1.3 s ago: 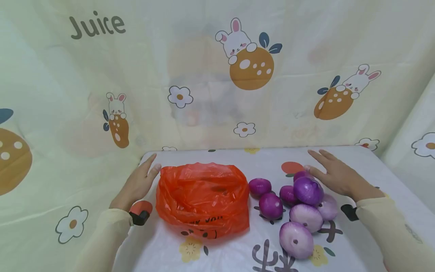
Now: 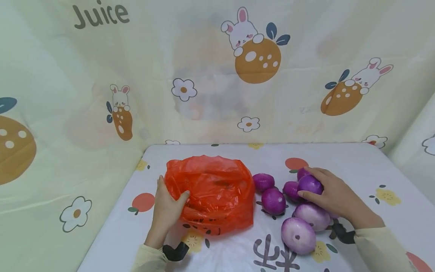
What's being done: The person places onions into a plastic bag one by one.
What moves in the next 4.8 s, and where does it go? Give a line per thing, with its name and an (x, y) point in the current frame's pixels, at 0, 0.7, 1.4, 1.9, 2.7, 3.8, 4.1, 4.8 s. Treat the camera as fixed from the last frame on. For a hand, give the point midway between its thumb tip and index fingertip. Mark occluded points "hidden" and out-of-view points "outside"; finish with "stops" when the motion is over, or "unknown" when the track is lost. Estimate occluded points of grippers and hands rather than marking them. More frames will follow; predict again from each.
violet onion: (311, 187) (309, 181) (291, 172) (274, 170) (252, 175) (242, 182) (240, 185) (237, 189)
right hand: (306, 179) (304, 175) (286, 164) (270, 163) (250, 170) (240, 178) (238, 180) (235, 184)

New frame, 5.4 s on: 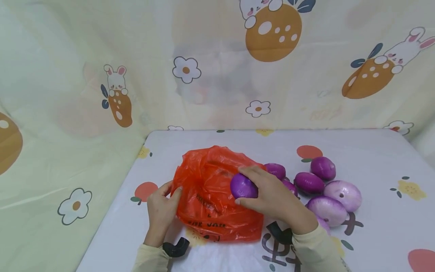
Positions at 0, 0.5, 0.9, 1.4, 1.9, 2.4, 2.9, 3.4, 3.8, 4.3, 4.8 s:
violet onion: (244, 187) (242, 193) (242, 197) (241, 201) stops
right hand: (243, 184) (242, 188) (241, 194) (241, 199) (240, 198) (248, 181) (289, 161) (319, 155) (326, 161) (328, 171) (338, 182)

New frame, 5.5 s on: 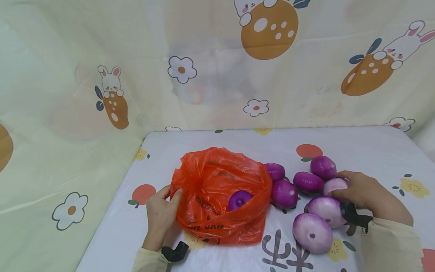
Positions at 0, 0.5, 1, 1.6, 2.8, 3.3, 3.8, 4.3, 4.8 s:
pale purple onion: (339, 191) (340, 186) (341, 181) (338, 175) (308, 170) (296, 168) (279, 167) (268, 169) (253, 174)
right hand: (337, 183) (339, 178) (340, 171) (336, 165) (302, 161) (294, 161) (279, 162) (269, 164) (255, 170)

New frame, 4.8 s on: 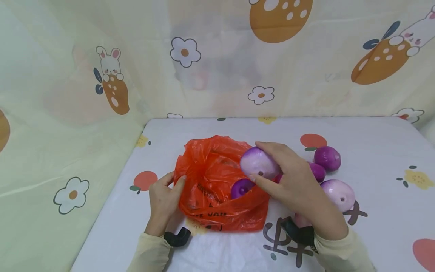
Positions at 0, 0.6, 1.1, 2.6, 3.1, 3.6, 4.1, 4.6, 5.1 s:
pale purple onion: (260, 165) (249, 170) (240, 177) (221, 188) stops
right hand: (260, 160) (249, 166) (239, 173) (234, 180) (243, 171) (276, 154) (314, 146) (321, 158) (324, 154)

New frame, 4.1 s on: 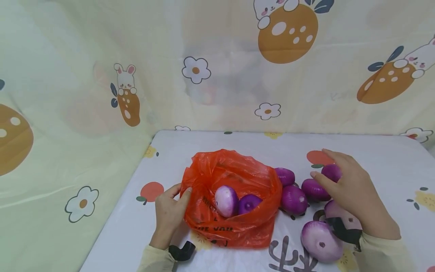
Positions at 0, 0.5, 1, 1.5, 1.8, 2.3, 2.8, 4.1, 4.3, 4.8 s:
dark magenta onion: (332, 175) (332, 177) (334, 175) (331, 170) (328, 172) (333, 171) (333, 165) (311, 165) (307, 165) (300, 165)
right hand: (320, 162) (328, 174) (331, 170) (328, 165) (325, 168) (329, 167) (328, 162) (307, 163) (304, 164) (295, 166)

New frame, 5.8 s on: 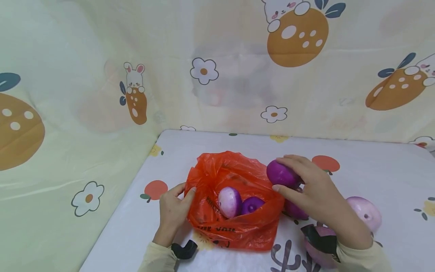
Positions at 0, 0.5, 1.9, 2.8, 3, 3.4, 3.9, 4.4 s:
dark magenta onion: (283, 174) (273, 178) (248, 198) (243, 185) stops
right hand: (279, 174) (269, 178) (251, 196) (255, 194) (257, 193) (268, 191) (296, 200) (307, 222)

